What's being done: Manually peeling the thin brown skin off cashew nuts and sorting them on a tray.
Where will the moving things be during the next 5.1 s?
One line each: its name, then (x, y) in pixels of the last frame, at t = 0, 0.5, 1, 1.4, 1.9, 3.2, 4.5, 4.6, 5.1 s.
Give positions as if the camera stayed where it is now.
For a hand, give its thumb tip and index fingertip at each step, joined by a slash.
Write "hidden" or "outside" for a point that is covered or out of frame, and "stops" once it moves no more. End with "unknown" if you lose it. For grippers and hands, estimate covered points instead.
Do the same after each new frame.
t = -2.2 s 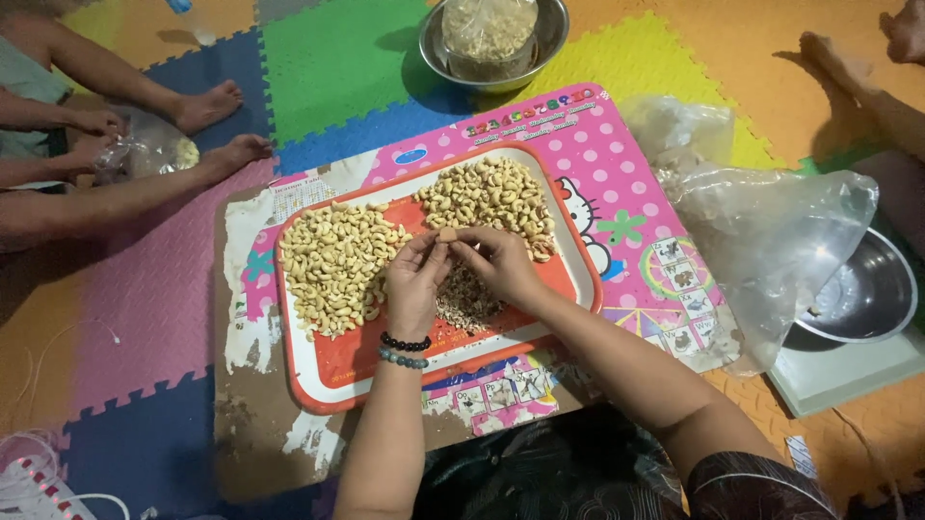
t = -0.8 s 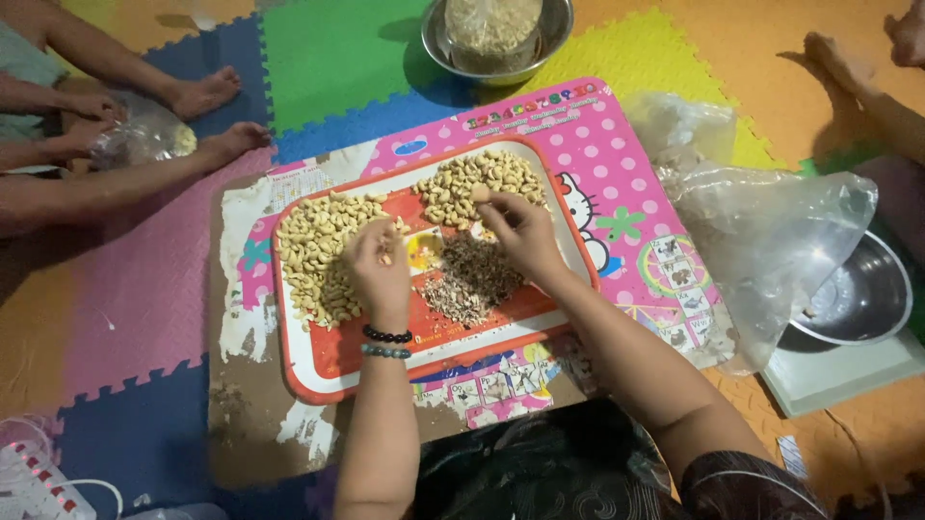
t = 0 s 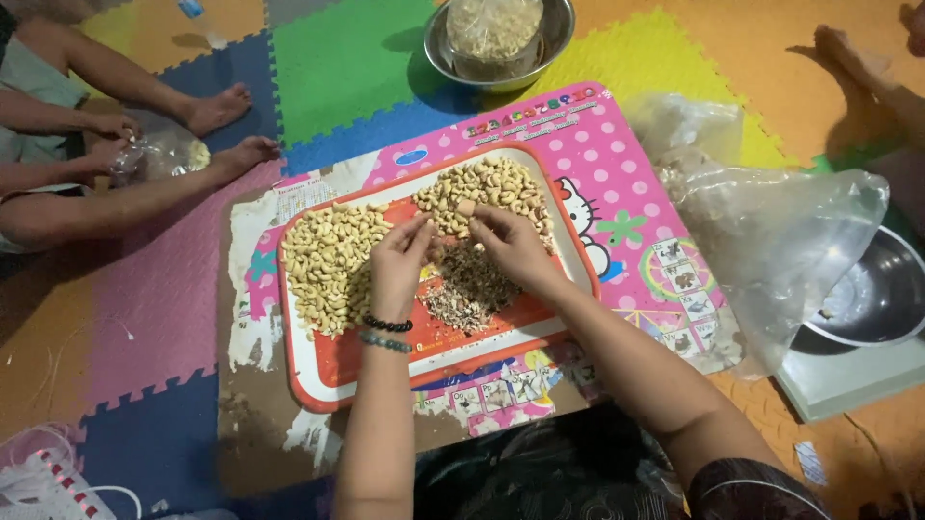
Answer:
small peeling knife: (473, 217) (461, 241) (458, 249) (460, 248) (468, 240) (459, 253) stops
cashew nut: (432, 222) (446, 239) (448, 250) (448, 249) (441, 245) (444, 248) stops
left hand: (427, 225)/(426, 216) (443, 247)/(439, 228) (449, 253)/(441, 237) (450, 254)/(442, 240) (440, 252)/(441, 235) (439, 248)/(445, 246) (440, 254)/(444, 239) (440, 250)/(445, 242) (445, 251)/(450, 245)
right hand: (472, 229)/(465, 215) (461, 251)/(458, 232) (462, 255)/(453, 241) (460, 256)/(453, 240) (465, 243)/(462, 231) (460, 257)/(452, 243) (461, 252)/(457, 239) (460, 251)/(456, 238) (457, 251)/(452, 234)

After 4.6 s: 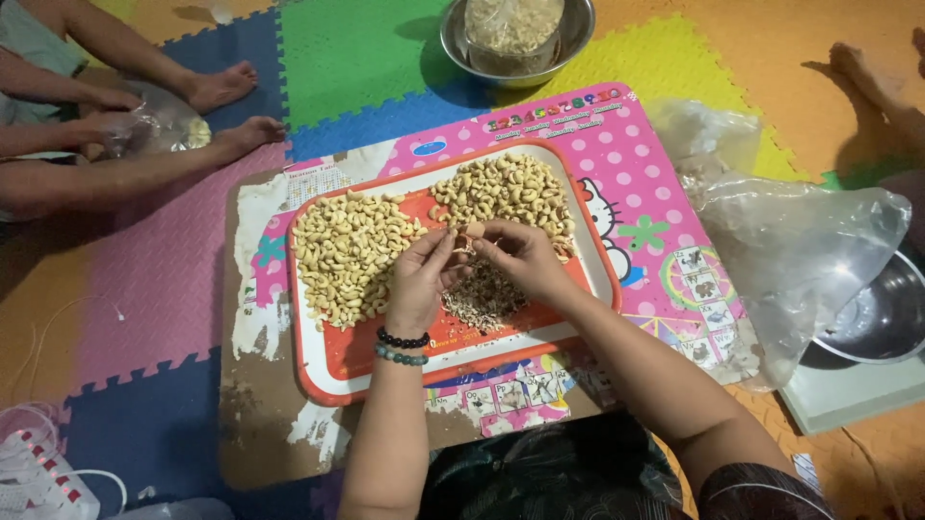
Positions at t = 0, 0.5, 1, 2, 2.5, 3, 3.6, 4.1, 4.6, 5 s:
small peeling knife: (480, 238) (478, 240) (485, 226) (486, 219) (471, 233) (472, 237) (475, 233) (473, 234) (470, 239) (471, 243)

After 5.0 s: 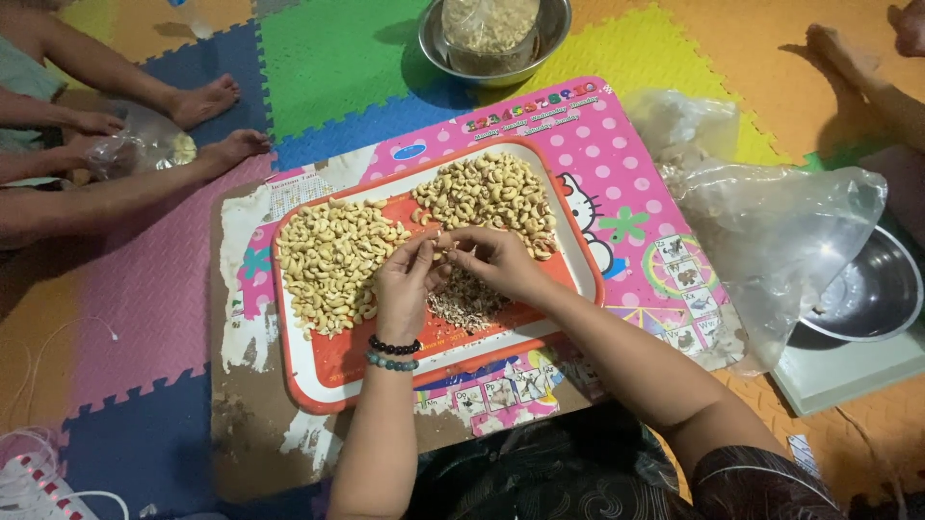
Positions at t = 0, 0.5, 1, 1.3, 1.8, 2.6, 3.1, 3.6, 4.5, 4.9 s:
small peeling knife: (455, 247) (454, 244) (463, 244) (456, 247) (454, 251) (458, 239) (476, 216) (482, 212) (458, 236) (459, 238)
left hand: (425, 243)/(430, 233) (435, 247)/(436, 231) (440, 251)/(439, 231) (441, 250)/(439, 233) (428, 244)/(433, 235) (432, 249)/(438, 236) (375, 235)/(350, 216) (417, 209)/(413, 208) (429, 235)/(433, 239) (439, 242)/(439, 241)
right hand: (449, 253)/(442, 237) (451, 249)/(443, 232) (462, 240)/(453, 229) (459, 248)/(447, 236) (455, 248)/(445, 234) (457, 239)/(450, 230) (470, 221)/(466, 210) (473, 217)/(471, 208) (455, 244)/(450, 230) (458, 239)/(453, 228)

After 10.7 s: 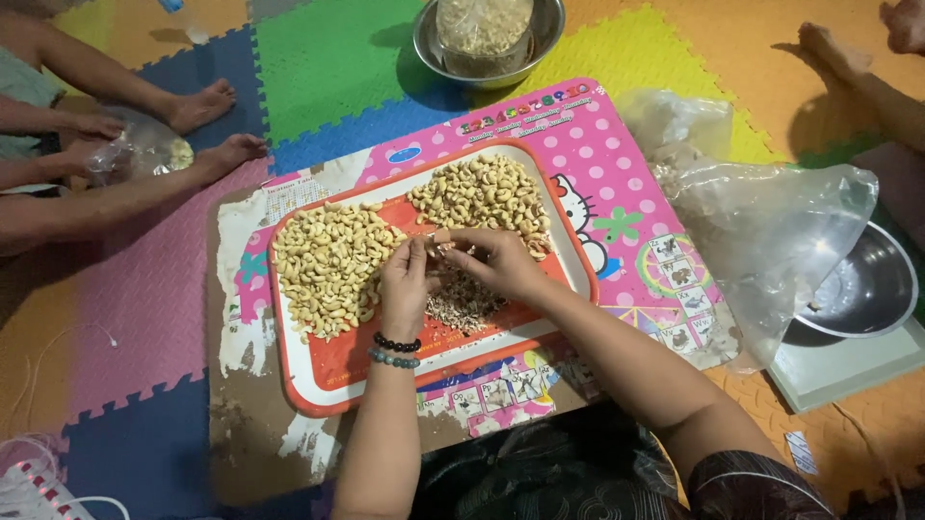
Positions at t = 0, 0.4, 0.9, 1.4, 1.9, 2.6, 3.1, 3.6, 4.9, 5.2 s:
small peeling knife: (452, 248) (450, 258) (450, 255) (448, 256) (453, 249) (450, 250) (490, 200) (481, 209) (450, 249) (454, 251)
cashew nut: hidden hidden hidden hidden hidden hidden hidden (434, 220) (438, 251) (440, 250)
left hand: (416, 238)/(429, 239) (422, 241)/(439, 250) (422, 238)/(437, 244) (425, 243)/(439, 250) (428, 243)/(438, 245) (428, 245)/(438, 242) (387, 222)/(393, 212) (428, 219)/(431, 213) (442, 258)/(429, 240) (446, 256)/(435, 244)
right hand: (447, 253)/(440, 235) (455, 256)/(439, 245) (452, 258)/(439, 243) (460, 252)/(445, 248) (454, 259)/(445, 243) (452, 256)/(442, 238) (482, 204)/(477, 194) (474, 218)/(473, 206) (449, 255)/(440, 237) (459, 253)/(444, 246)

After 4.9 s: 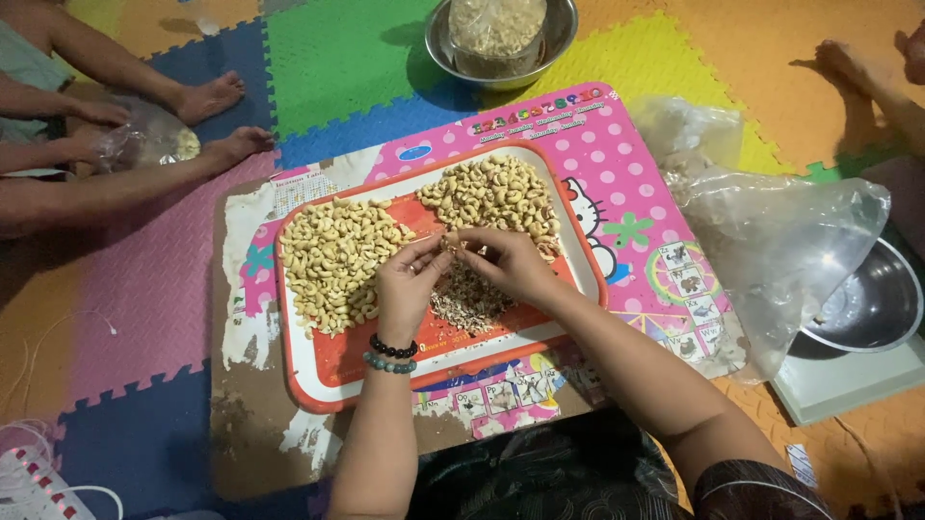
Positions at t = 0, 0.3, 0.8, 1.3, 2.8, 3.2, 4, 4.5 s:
small peeling knife: (460, 246) (464, 248) (476, 233) (462, 247) (466, 249) (471, 238) (499, 207) (473, 234)
left hand: (450, 255)/(438, 236) (454, 253)/(444, 241) (431, 242)/(438, 240) (436, 244)/(441, 241) (434, 240)/(442, 240) (439, 241)/(447, 241) (416, 209)/(419, 199) (443, 240)/(445, 229)
right hand: (458, 252)/(450, 234) (468, 250)/(454, 242) (471, 238)/(467, 224) (461, 252)/(455, 241) (457, 251)/(452, 236) (466, 244)/(464, 233) (489, 215)/(487, 207) (468, 240)/(464, 232)

